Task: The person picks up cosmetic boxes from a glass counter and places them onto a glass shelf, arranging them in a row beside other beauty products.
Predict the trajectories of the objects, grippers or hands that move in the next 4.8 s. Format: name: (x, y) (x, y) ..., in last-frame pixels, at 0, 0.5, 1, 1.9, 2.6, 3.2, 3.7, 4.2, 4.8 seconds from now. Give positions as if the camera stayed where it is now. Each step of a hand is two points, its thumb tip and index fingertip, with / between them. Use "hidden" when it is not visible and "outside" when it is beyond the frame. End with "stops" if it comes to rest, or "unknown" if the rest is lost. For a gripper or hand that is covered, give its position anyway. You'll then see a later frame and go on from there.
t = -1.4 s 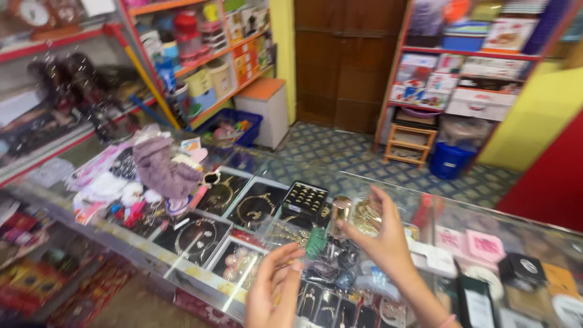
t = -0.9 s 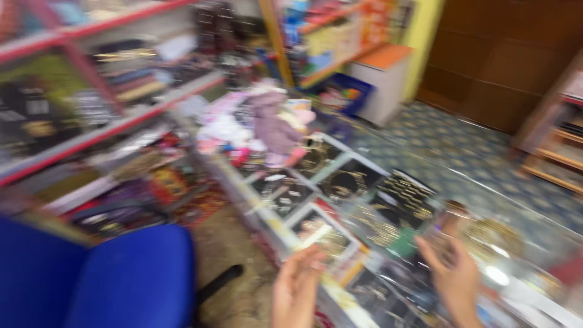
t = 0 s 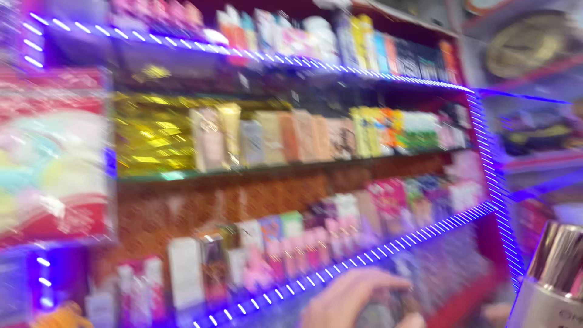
HD foundation bottle with metallic cap: (552, 284) (378, 89) (360, 110) (347, 124) (326, 122) (314, 126) (315, 128) (330, 127) hidden
left hand: (394, 315)/(393, 296) (249, 95)/(233, 72) (242, 107)/(227, 90) (244, 105)/(234, 90) (240, 114)/(215, 98) (241, 117)/(217, 99) (234, 116)/(213, 100) (306, 131)/(303, 123) outside
right hand: (532, 266)/(540, 246) (374, 103)/(374, 93) (356, 115)/(354, 111) (345, 130)/(352, 118) (324, 129)/(330, 117) (311, 134)/(318, 120) (312, 137)/(324, 114) (326, 138)/(325, 123) outside

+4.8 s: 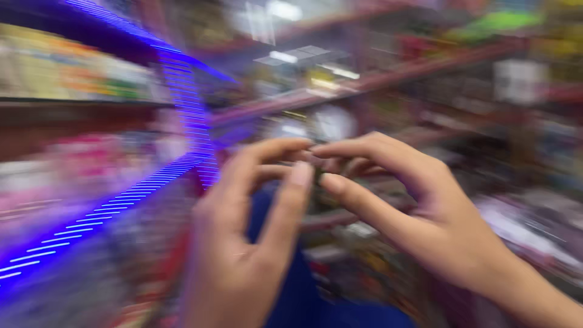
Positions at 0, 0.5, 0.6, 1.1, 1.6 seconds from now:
left hand: (303, 172)/(300, 146) outside outside unknown

